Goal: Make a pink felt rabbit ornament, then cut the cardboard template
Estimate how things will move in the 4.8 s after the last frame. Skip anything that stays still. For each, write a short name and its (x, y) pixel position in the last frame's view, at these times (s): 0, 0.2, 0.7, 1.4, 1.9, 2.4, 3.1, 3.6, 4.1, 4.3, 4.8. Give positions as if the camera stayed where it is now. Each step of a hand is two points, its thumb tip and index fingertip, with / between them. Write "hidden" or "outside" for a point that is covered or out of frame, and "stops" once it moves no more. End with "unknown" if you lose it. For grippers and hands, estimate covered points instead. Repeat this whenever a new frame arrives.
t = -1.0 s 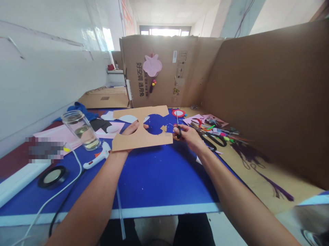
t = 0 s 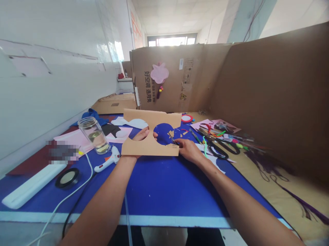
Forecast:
black-handled scissors: (176, 142) (176, 143) (176, 142) (176, 143) (176, 143) (176, 142) (177, 142) (178, 140) (180, 134) (177, 137) (186, 131)
right hand: (175, 148)/(171, 145) (175, 149)/(170, 145) (175, 148)/(169, 146) (175, 148)/(169, 146) (176, 148)/(170, 146) (176, 148)/(171, 147) (175, 148)/(171, 146) (177, 144)/(175, 144) (174, 136)/(174, 132) (171, 139)/(171, 134) (179, 130)/(178, 130)

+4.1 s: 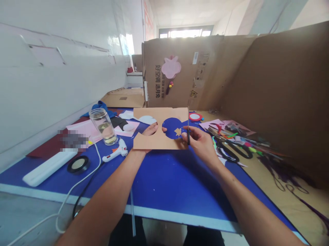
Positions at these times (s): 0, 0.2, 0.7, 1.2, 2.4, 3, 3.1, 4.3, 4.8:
brown cardboard template with round cutouts: (160, 131) (161, 132) (161, 131) (165, 134) (178, 130) (178, 135) (177, 136) (172, 138) (175, 140)
black-handled scissors: (188, 132) (185, 134) (195, 129) (203, 126) (204, 127) (201, 129) (199, 130) (191, 133) (189, 133)
left hand: (161, 125)/(161, 127) (161, 126)/(162, 128) (161, 126)/(162, 128) (165, 134)/(166, 133) (165, 129)/(170, 129) (168, 138)/(172, 135) (168, 139)/(172, 136) (159, 133)/(155, 118) (175, 139)/(174, 138)
right hand: (182, 133)/(182, 129) (179, 136)/(179, 131) (189, 127)/(186, 128) (194, 127)/(196, 124) (194, 128)/(200, 123) (192, 131)/(196, 127) (190, 133)/(194, 129) (184, 137)/(188, 134) (182, 137)/(184, 132)

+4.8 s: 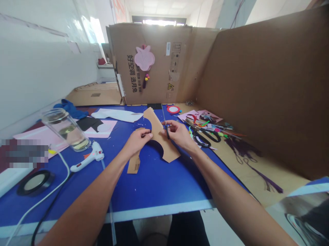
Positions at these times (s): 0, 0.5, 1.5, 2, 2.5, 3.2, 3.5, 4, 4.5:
brown cardboard template with round cutouts: (154, 136) (153, 139) (138, 131) (135, 131) (137, 129) stops
black-handled scissors: (166, 127) (163, 128) (177, 121) (170, 124) (178, 130) (176, 134) stops
left hand: (154, 136)/(154, 134) (157, 142)/(155, 143) (141, 126)/(139, 127) (138, 123)/(135, 126) (137, 124)/(134, 128) (138, 124)/(135, 128) stops
right hand: (160, 133)/(162, 127) (157, 135)/(158, 128) (170, 120)/(171, 119) (165, 127)/(164, 122) (179, 134)/(176, 134) (176, 140)/(173, 138) (177, 140)/(173, 138) (176, 141)/(172, 138) (175, 144)/(171, 139)

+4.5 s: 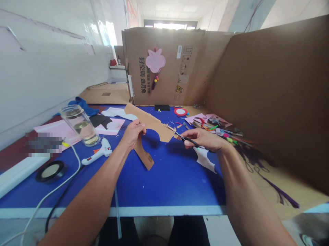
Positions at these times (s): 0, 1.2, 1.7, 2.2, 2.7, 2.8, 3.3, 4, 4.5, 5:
brown cardboard template with round cutouts: (147, 128) (147, 130) (148, 130) (149, 132) (151, 133) (151, 133) (151, 134) (150, 140) stops
black-handled scissors: (183, 137) (179, 138) (179, 138) (178, 139) (176, 139) (177, 139) (173, 138) (168, 139) stops
left hand: (147, 125)/(145, 126) (148, 127)/(147, 128) (149, 127)/(146, 129) (151, 129)/(148, 130) (152, 130)/(149, 131) (152, 130)/(150, 131) (153, 127)/(150, 131) (155, 128)/(154, 131) (157, 130)/(156, 133) (157, 129)/(155, 134)
right hand: (183, 145)/(178, 141) (178, 145)/(175, 142) (176, 144)/(174, 142) (174, 146)/(169, 141) (175, 147)/(166, 140) (175, 146)/(166, 140) (168, 144)/(163, 140) (166, 146)/(161, 143) (163, 148)/(160, 144) (161, 146)/(159, 143)

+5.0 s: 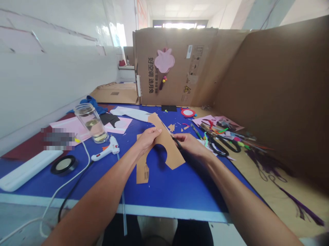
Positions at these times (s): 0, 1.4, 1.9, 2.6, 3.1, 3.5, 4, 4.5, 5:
black-handled scissors: (174, 139) (172, 136) (178, 133) (218, 116) (175, 131) (183, 138) (186, 127) (178, 133) (178, 132)
thin cardboard strip: hidden hidden (179, 143) (185, 148) (185, 148) (178, 153) (177, 135) hidden hidden
left hand: (164, 130)/(162, 134) (171, 133)/(168, 138) (168, 134)/(166, 136) (165, 132)/(162, 135) (165, 132)/(162, 135) (164, 131)/(161, 135) (165, 131)/(161, 134) (166, 131)/(162, 136) (159, 126)/(159, 130)
right hand: (168, 146)/(166, 144) (166, 139)/(164, 141) (173, 130)/(172, 134) (202, 115)/(211, 107) (168, 131)/(167, 130) (183, 135)/(174, 140) (182, 126)/(178, 126) (176, 135)/(169, 135) (175, 132)/(170, 134)

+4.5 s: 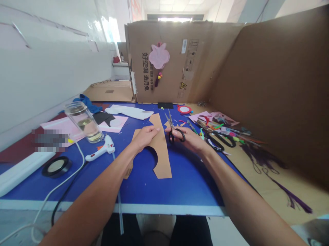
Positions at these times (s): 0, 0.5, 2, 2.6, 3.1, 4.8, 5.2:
brown cardboard template with round cutouts: (152, 143) (158, 138) (151, 129) (154, 130) stops
black-handled scissors: (173, 130) (174, 129) (191, 121) (189, 122) (194, 120) (184, 124) (185, 126)
left hand: (162, 129)/(158, 133) (155, 123)/(155, 127) (153, 124)/(149, 127) (155, 128)/(152, 130) (157, 129)/(156, 131) (154, 132)/(151, 135) (155, 133)/(152, 135)
right hand: (171, 132)/(165, 133) (171, 129)/(166, 131) (188, 118)/(185, 120) (181, 123)/(181, 120) (186, 120)/(189, 117) (178, 125)/(180, 122) (179, 123)/(180, 120)

